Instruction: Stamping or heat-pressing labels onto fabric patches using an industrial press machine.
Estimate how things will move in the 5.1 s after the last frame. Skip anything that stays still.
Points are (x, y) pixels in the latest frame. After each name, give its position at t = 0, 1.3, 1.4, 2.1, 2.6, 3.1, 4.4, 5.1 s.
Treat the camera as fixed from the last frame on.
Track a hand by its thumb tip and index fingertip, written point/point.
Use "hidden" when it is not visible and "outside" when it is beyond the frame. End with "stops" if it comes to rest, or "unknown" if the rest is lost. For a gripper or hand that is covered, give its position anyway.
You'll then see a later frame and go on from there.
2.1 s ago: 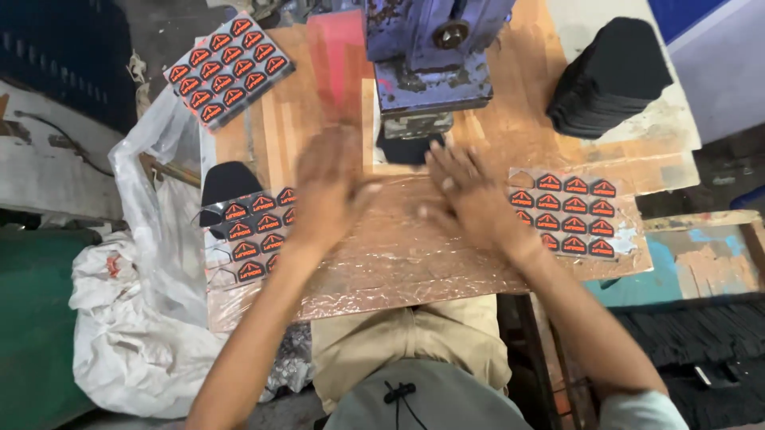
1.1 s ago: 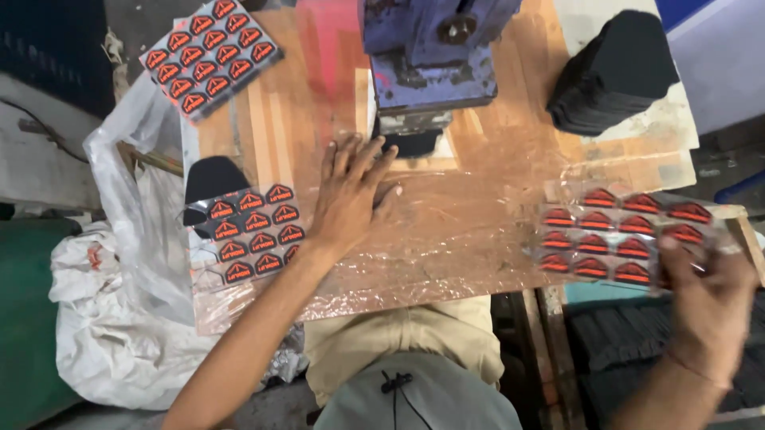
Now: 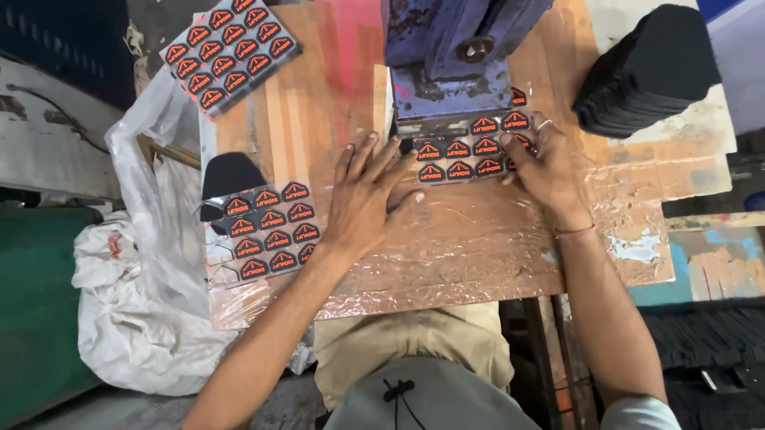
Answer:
clear sheet of orange and black labels: (259, 233) (384, 261) (409, 262) (567, 217) (579, 215) (579, 215) (579, 215) (441, 183)
clear sheet of orange and black labels: (471, 148) (476, 148) (476, 148) (476, 148) (465, 146) (326, 222) (267, 210) (267, 210)
black fabric patch: (231, 183) (386, 190) (386, 196) (204, 208) hidden hidden hidden hidden
black fabric patch: (418, 146) (415, 149) (415, 149) (415, 149) (414, 142) (268, 195) (215, 189) (215, 189)
black fabric patch: (669, 53) (669, 53) (669, 53) (669, 53) (669, 53) hidden (433, 142) (425, 142)
left hand: (421, 196)/(412, 155) (396, 212)/(366, 159) (385, 221)/(355, 140) (185, 206)/(141, 196) (427, 143)/(405, 99) (283, 217)/(272, 201) (417, 194)/(406, 145) (409, 207)/(406, 145)
right hand: (502, 136)/(503, 126) (424, 286)/(416, 272) (457, 267)/(446, 251) (625, 197)/(631, 183) (667, 147)/(732, 100) (636, 180)/(643, 170) (451, 197)/(461, 162) (478, 194)/(475, 162)

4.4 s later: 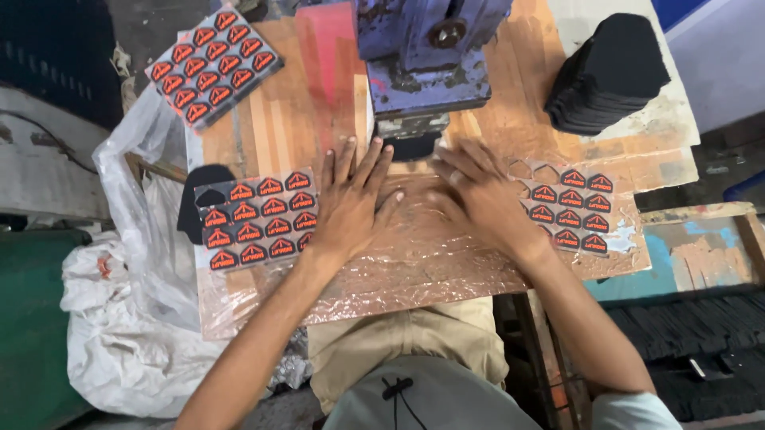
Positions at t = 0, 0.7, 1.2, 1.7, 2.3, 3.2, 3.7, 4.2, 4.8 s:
clear sheet of orange and black labels: (561, 209) (423, 184) (425, 155) (425, 158) (432, 155) (432, 155) (432, 155) (434, 149) (244, 218)
clear sheet of orange and black labels: (257, 217) (257, 217) (257, 217) (257, 217) (244, 245) (420, 289) (549, 195) (566, 200) (566, 200)
black fabric patch: (204, 203) (204, 203) (204, 203) (204, 203) (178, 224) (341, 200) hidden hidden hidden
black fabric patch: (412, 146) (405, 146) (399, 150) (399, 153) (404, 148) (404, 148) (404, 148) (397, 143) (209, 194)
black fabric patch: (629, 55) (629, 55) (629, 55) (629, 55) (629, 55) (629, 55) (629, 55) (629, 55) (428, 206)
left hand: (401, 197)/(388, 151) (394, 211)/(388, 150) (398, 196)/(381, 150) (399, 199)/(383, 156) (200, 239)/(175, 223) (353, 215)/(330, 164) (184, 212)/(110, 190) (404, 145)/(398, 110) (232, 217)/(183, 180)
right hand: (433, 198)/(441, 164) (460, 194)/(455, 164) (464, 155)/(458, 133) (459, 152)/(458, 129) (512, 233)/(512, 204) (457, 273)/(453, 257) (583, 184)/(594, 184) (632, 119)/(687, 66) (435, 289)/(444, 237)

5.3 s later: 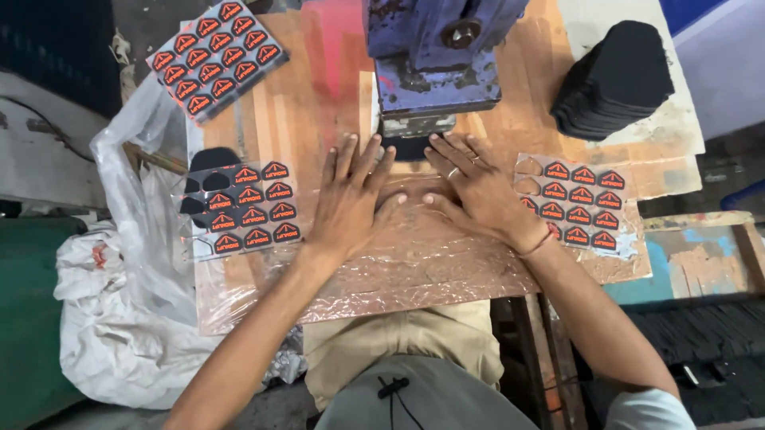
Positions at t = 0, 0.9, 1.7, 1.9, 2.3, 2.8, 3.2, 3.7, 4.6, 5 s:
clear sheet of orange and black labels: (238, 210) (238, 210) (238, 210) (238, 210) (220, 229) (373, 228) (388, 260) (558, 217) (564, 195) (564, 195)
clear sheet of orange and black labels: (568, 204) (443, 170) (452, 133) (454, 130) (450, 139) (450, 139) (450, 139) (450, 139) (436, 147) (286, 209)
black fabric patch: (212, 183) (212, 183) (212, 183) (212, 183) (186, 203) (343, 194) (359, 208) (230, 210) hidden hidden
black fabric patch: (408, 147) (403, 142) (400, 148) (403, 145) (400, 154) (400, 154) (400, 154) (400, 154) (387, 143) (231, 206)
black fabric patch: (633, 62) (633, 62) (633, 62) (633, 62) (633, 62) (633, 62) (633, 62) (633, 62) (633, 62) (514, 142)
left hand: (403, 198)/(390, 146) (391, 199)/(390, 148) (403, 195)/(393, 151) (404, 196)/(392, 151) (205, 231)/(184, 225) (358, 221)/(350, 207) (357, 243)/(337, 169) (224, 212)/(182, 181) (403, 153)/(384, 100) (244, 223)/(227, 194)
right hand: (427, 200)/(431, 150) (473, 179)/(476, 155) (480, 122)/(482, 117) (481, 126)/(479, 127) (537, 210)/(542, 186) (423, 221)/(435, 227) (439, 260)/(434, 252) (599, 206)/(606, 200) (630, 114)/(661, 77) (489, 234)/(496, 204)

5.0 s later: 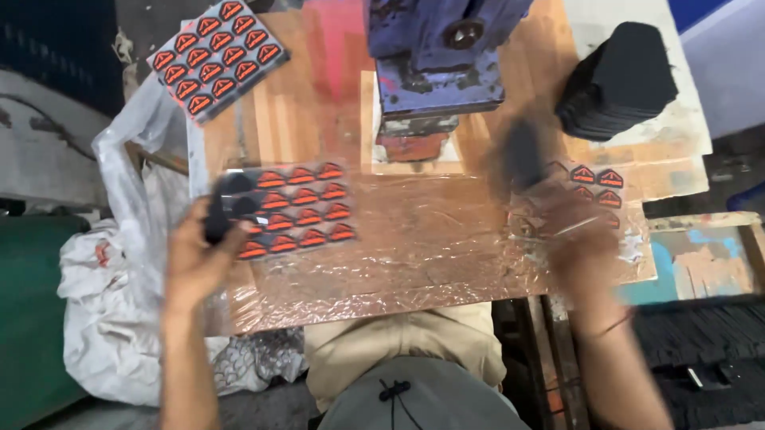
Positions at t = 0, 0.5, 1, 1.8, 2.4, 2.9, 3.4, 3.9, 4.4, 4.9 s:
clear sheet of orange and black labels: (574, 197) (574, 197) (574, 197) (426, 178) (429, 144) (435, 146) stops
clear sheet of orange and black labels: (288, 211) (245, 202) (245, 202) (245, 202) (245, 202) (245, 202) (232, 252) (347, 316) (569, 198) (561, 197)
black fabric patch: (233, 208) (192, 218) (192, 218) (192, 218) (192, 218) (192, 218) (169, 269) (378, 196) (316, 211) hidden
black fabric patch: (521, 153) (411, 147) (417, 148) (406, 150) (411, 149) (418, 149) (408, 148) stops
left hand: (246, 225)/(229, 194) (405, 188)/(391, 140) (407, 198)/(398, 154) (399, 201)/(395, 155) (406, 198)/(393, 154) (409, 200)/(398, 159) (203, 284)/(173, 267) (377, 214)/(355, 174) (319, 231)/(276, 170) (273, 179)/(227, 139)
right hand: (493, 242)/(501, 212) (425, 203)/(433, 152) (437, 186)/(435, 160) (469, 196)/(465, 168) (473, 140)/(468, 127) (479, 143)/(475, 126) (471, 258)/(483, 215) (401, 302)/(394, 289) (587, 209)/(612, 186) (596, 209)/(616, 191)

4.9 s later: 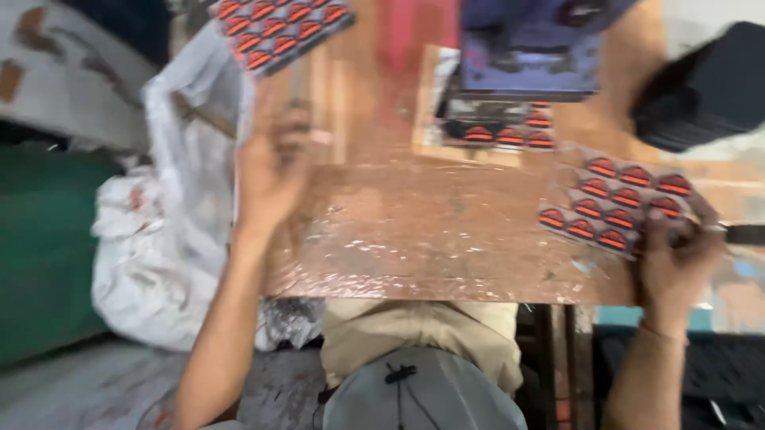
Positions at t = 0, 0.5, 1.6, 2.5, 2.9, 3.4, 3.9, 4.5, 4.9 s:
clear sheet of orange and black labels: (496, 129) (490, 133) (286, 155) (286, 155) (286, 155) (286, 155) (286, 155) (261, 167) (419, 178)
clear sheet of orange and black labels: (614, 203) (636, 214) (636, 214) (689, 250) (494, 169) (522, 107) (522, 106) (542, 109) (542, 109)
black fabric patch: (466, 131) (454, 122) (263, 160) (263, 160) (263, 160) (263, 160) (263, 160) (227, 167) (384, 175)
black fabric patch: (723, 78) (740, 83) (468, 125) (471, 126) (467, 117) (474, 125) (472, 125) (474, 119) (474, 119)
left hand: (321, 144)/(281, 96) (458, 138)/(459, 64) (452, 170)/(447, 118) (450, 168)/(449, 125) (449, 184)/(452, 121) (454, 169)/(452, 124) (456, 171)/(455, 122) (249, 183)/(232, 175) (408, 195)/(399, 163)
right hand: (651, 221)/(677, 205) (730, 143)/outside (477, 181)/(492, 131) (706, 266)/(718, 269) (531, 183)/(529, 164) (559, 100)/(559, 85) (559, 97)/(558, 82) (593, 208)/(596, 195) (476, 194)/(477, 181)

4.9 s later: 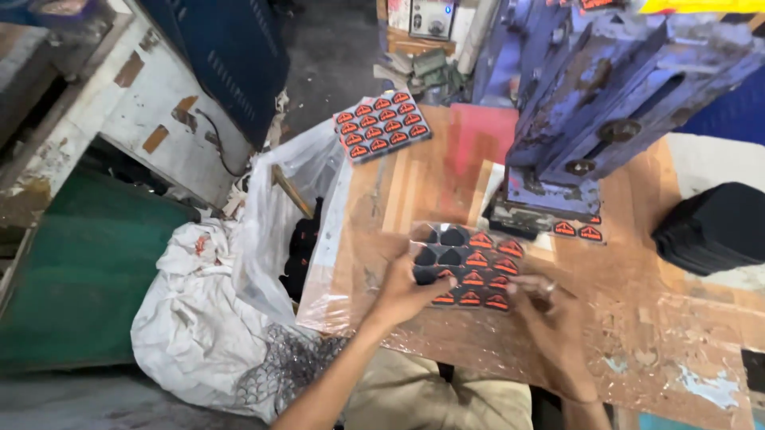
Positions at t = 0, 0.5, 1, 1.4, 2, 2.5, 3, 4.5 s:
clear sheet of orange and black labels: (464, 268) (548, 292) (632, 316) (643, 324) (648, 319) (648, 319) (648, 319) (529, 216)
clear sheet of orange and black labels: (569, 227) (569, 227) (569, 227) (569, 227) (525, 229) (378, 239) stops
black fabric patch: (438, 259) (472, 259) (347, 220) hidden hidden hidden hidden hidden
black fabric patch: (510, 227) (510, 227) (510, 227) (510, 227) (479, 222) (334, 243) stops
black fabric patch: (732, 217) (732, 217) (732, 217) (732, 217) (750, 224) (521, 284) (512, 229) (517, 228)
left hand: (454, 280)/(449, 252) (458, 303)/(462, 223) (347, 226)/(322, 188) (394, 219)/(365, 169) (480, 249)/(486, 192) (332, 269)/(319, 235) (495, 261)/(498, 219) (495, 266)/(493, 226)
right hand: (511, 292)/(512, 281) (553, 338)/(550, 327) (676, 334)/(685, 324) (677, 333)/(686, 324) (743, 271)/(762, 242) (507, 368)/(531, 317) (512, 275)/(528, 235) (568, 213)/(567, 214)

